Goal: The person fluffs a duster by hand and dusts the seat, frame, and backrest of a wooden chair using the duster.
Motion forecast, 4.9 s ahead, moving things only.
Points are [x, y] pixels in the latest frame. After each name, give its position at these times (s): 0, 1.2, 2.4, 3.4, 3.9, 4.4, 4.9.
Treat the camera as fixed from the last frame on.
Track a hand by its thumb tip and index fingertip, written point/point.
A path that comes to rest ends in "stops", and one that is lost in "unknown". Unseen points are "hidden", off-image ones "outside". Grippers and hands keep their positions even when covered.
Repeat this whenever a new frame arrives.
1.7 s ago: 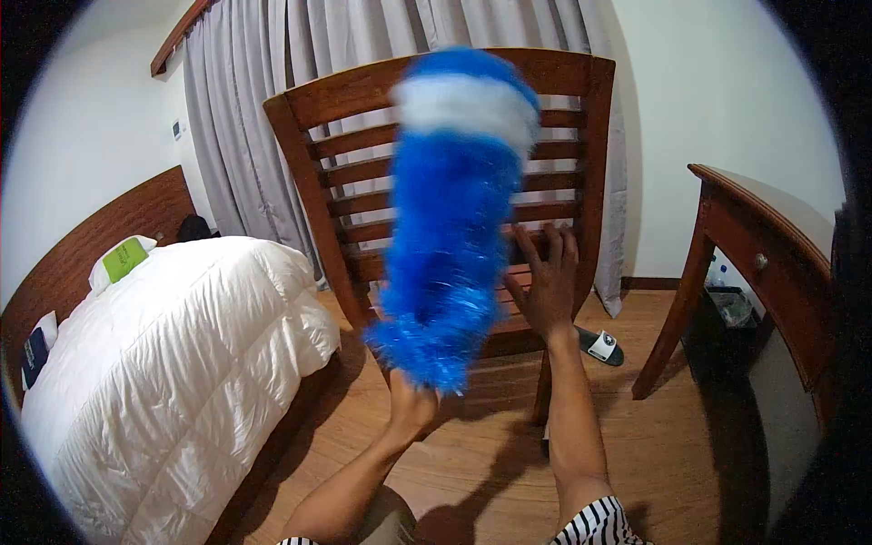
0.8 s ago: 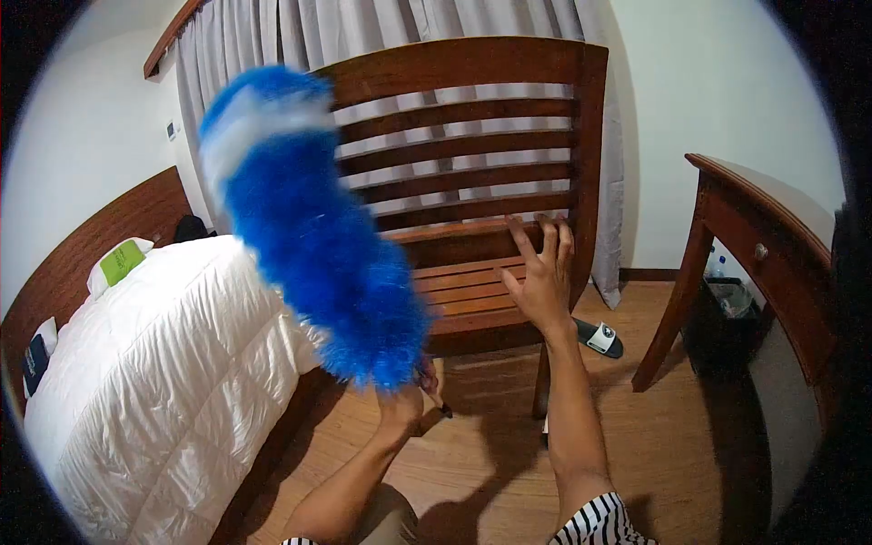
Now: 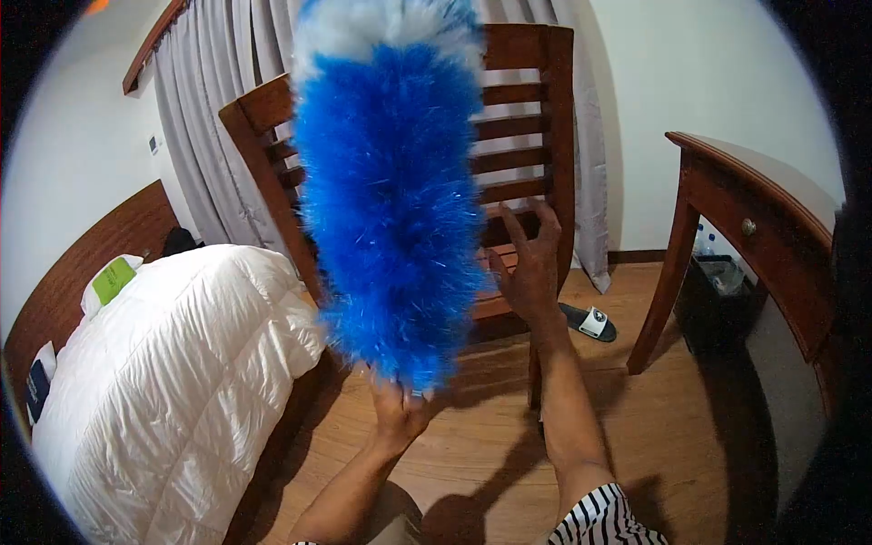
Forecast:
blue and white fluffy duster: [391, 204] [480, 233] [338, 257] [472, 282] [370, 320] [512, 299] [447, 330]
left hand: [433, 372]/[426, 357] [406, 377]/[418, 327] [393, 374]/[403, 378] [466, 416]/[472, 428] [465, 420]/[464, 433] [481, 431]/[481, 442] [498, 439]/[506, 461]
right hand: [491, 250]/[506, 203] [557, 232]/[567, 192] [480, 256]/[485, 212] [477, 254]/[489, 211] [491, 247]/[498, 211] [500, 242]/[511, 210] [499, 237]/[507, 217]

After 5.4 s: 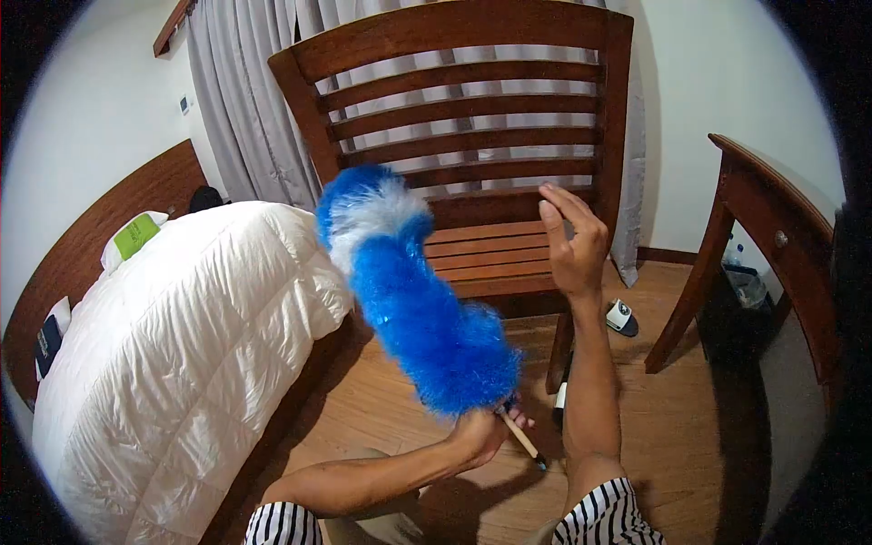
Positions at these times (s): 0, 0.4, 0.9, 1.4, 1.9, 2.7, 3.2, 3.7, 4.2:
blue and white fluffy duster: [413, 302] [522, 292] [412, 296] [526, 266] [416, 199] [449, 207] [387, 227] [528, 247] [494, 224]
left hand: [503, 387]/[514, 400] [528, 418]/[530, 436] [495, 385]/[509, 396] [509, 422]/[502, 429] [435, 350]/[437, 348] [434, 356]/[440, 342] [452, 341]/[454, 346] [468, 359]/[475, 352] [488, 379]/[493, 370]
right hand: [546, 204]/[548, 189] [535, 212]/[542, 209] [534, 210]/[539, 198] [543, 213]/[549, 195] [522, 222]/[534, 187] [539, 224]/[558, 183] [525, 222]/[562, 175] [574, 216]/[590, 213] [471, 294]/[485, 248]

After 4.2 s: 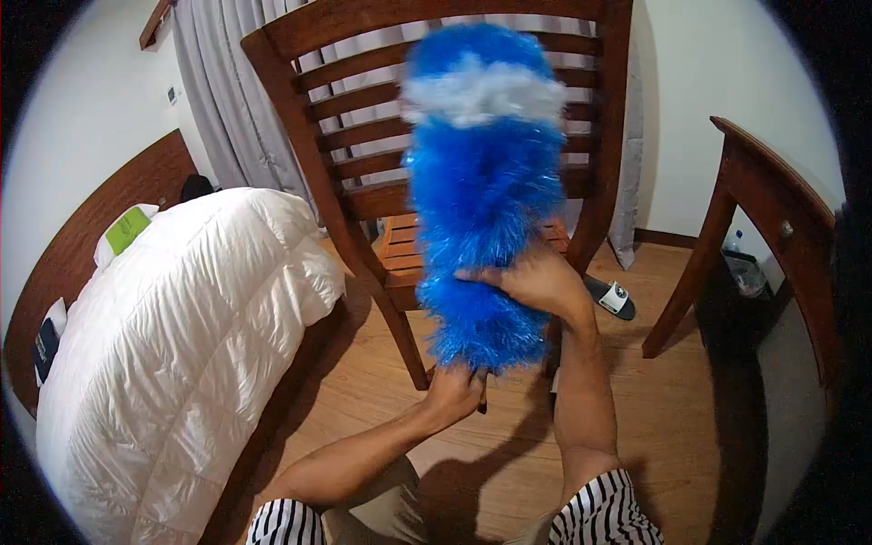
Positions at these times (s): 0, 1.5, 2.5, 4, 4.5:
blue and white fluffy duster: [484, 204] [552, 153] [368, 198] [302, 217] [280, 215]
left hand: [480, 368]/[485, 358] [490, 313]/[502, 282] [382, 342]/[382, 323] [318, 359]/[320, 348] [298, 354]/[295, 335]
right hand: [459, 280]/[474, 230] [607, 178]/[620, 153] [585, 196]/[623, 160] [505, 220]/[517, 165] [505, 220]/[515, 165]

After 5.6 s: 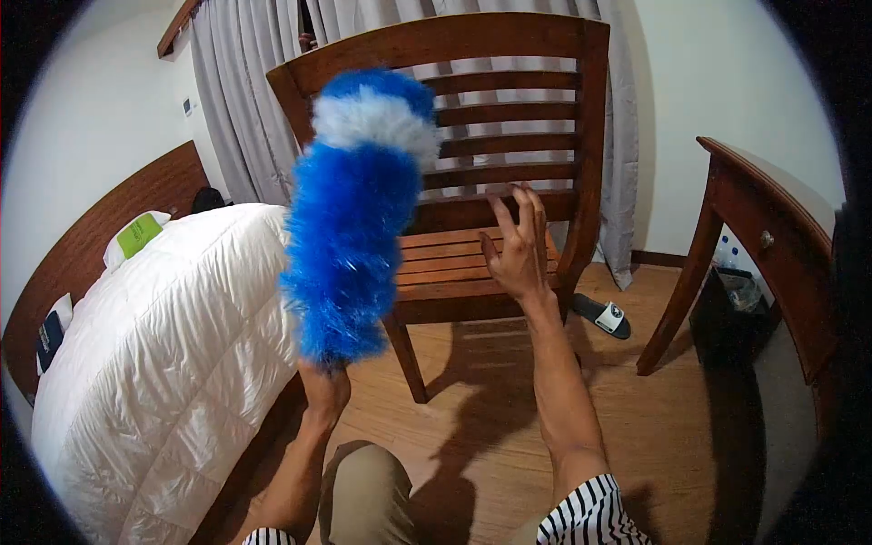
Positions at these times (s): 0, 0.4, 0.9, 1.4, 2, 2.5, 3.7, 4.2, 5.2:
blue and white fluffy duster: [350, 225] [324, 237] [378, 253] [409, 227] [372, 257] [390, 269] [336, 314] [368, 335] [468, 248]
left hand: [335, 349]/[341, 345] [316, 357]/[321, 357] [329, 365]/[330, 361] [352, 340]/[338, 327] [332, 358]/[320, 355] [327, 367]/[318, 346] [309, 408]/[300, 395] [316, 418]/[322, 405] [381, 348]/[385, 333]
right hand: [477, 231]/[492, 195] [482, 237]/[483, 191] [481, 242]/[481, 196] [483, 240]/[484, 196] [485, 242]/[483, 195] [492, 226]/[500, 192] [509, 224]/[524, 198] [573, 214]/[600, 191] [599, 219]/[585, 224]

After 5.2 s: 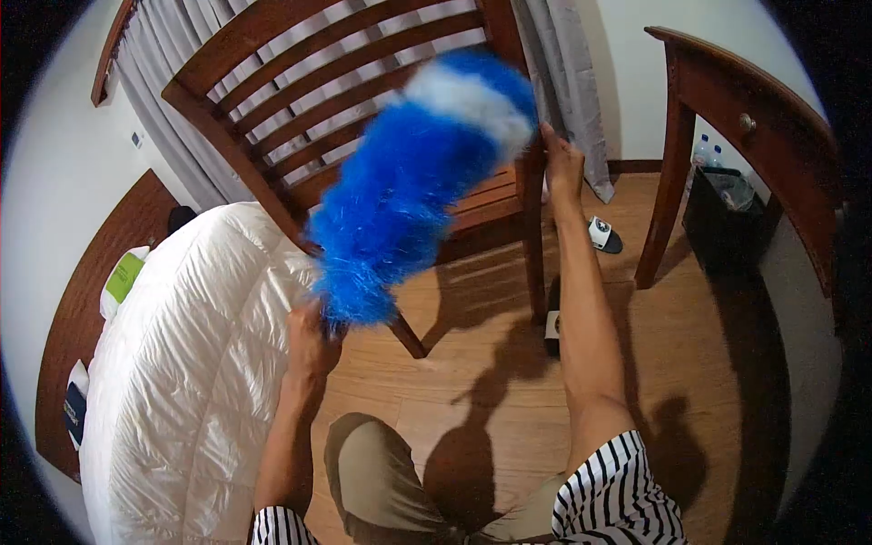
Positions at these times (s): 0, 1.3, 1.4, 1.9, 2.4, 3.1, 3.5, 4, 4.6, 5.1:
blue and white fluffy duster: [405, 191] [344, 322] [337, 324] [348, 311] [333, 310] [355, 288] [354, 277] [376, 282] [364, 316] [346, 327]
left hand: [340, 316]/[340, 300] [262, 358]/[267, 346] [263, 363]/[270, 353] [272, 363]/[276, 345] [251, 366]/[261, 352] [279, 362]/[283, 345] [281, 349]/[284, 331] [292, 353]/[292, 336] [265, 379]/[267, 365] [271, 380]/[271, 362]
right hand: [546, 128]/[535, 137] [518, 185]/[544, 182] [517, 184]/[543, 181] [497, 202]/[517, 195] [457, 241]/[458, 212] [457, 237]/[462, 220] [454, 238]/[465, 218] [452, 227]/[463, 220] [463, 229]/[460, 212] [457, 233]/[457, 217]

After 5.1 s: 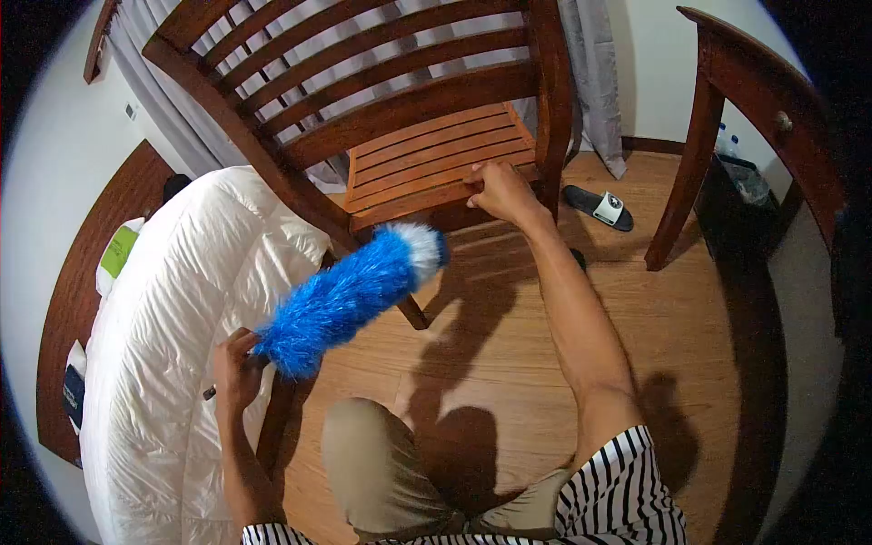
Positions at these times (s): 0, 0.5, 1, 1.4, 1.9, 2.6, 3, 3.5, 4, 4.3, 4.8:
blue and white fluffy duster: [345, 300] [401, 261] [395, 263] [348, 301] [319, 240] [422, 267] [459, 239] [474, 251] [480, 238] [474, 209] [451, 140]
left hand: [263, 359]/[264, 339] [302, 329]/[310, 309] [299, 328]/[307, 306] [270, 349]/[272, 331] [252, 345]/[256, 331] [299, 333]/[306, 314] [348, 299]/[357, 281] [378, 300]/[387, 284] [385, 301]/[400, 274] [373, 297]/[384, 270] [353, 281]/[357, 251]
right hand: [468, 199]/[468, 182] [477, 190]/[476, 181] [480, 193]/[475, 179] [462, 208]/[464, 179] [456, 206]/[457, 182] [529, 104]/[542, 102] [523, 131]/[548, 123] [522, 127]/[545, 122] [520, 127]/[543, 124] [562, 94]/[566, 131] [557, 109]/[551, 98]

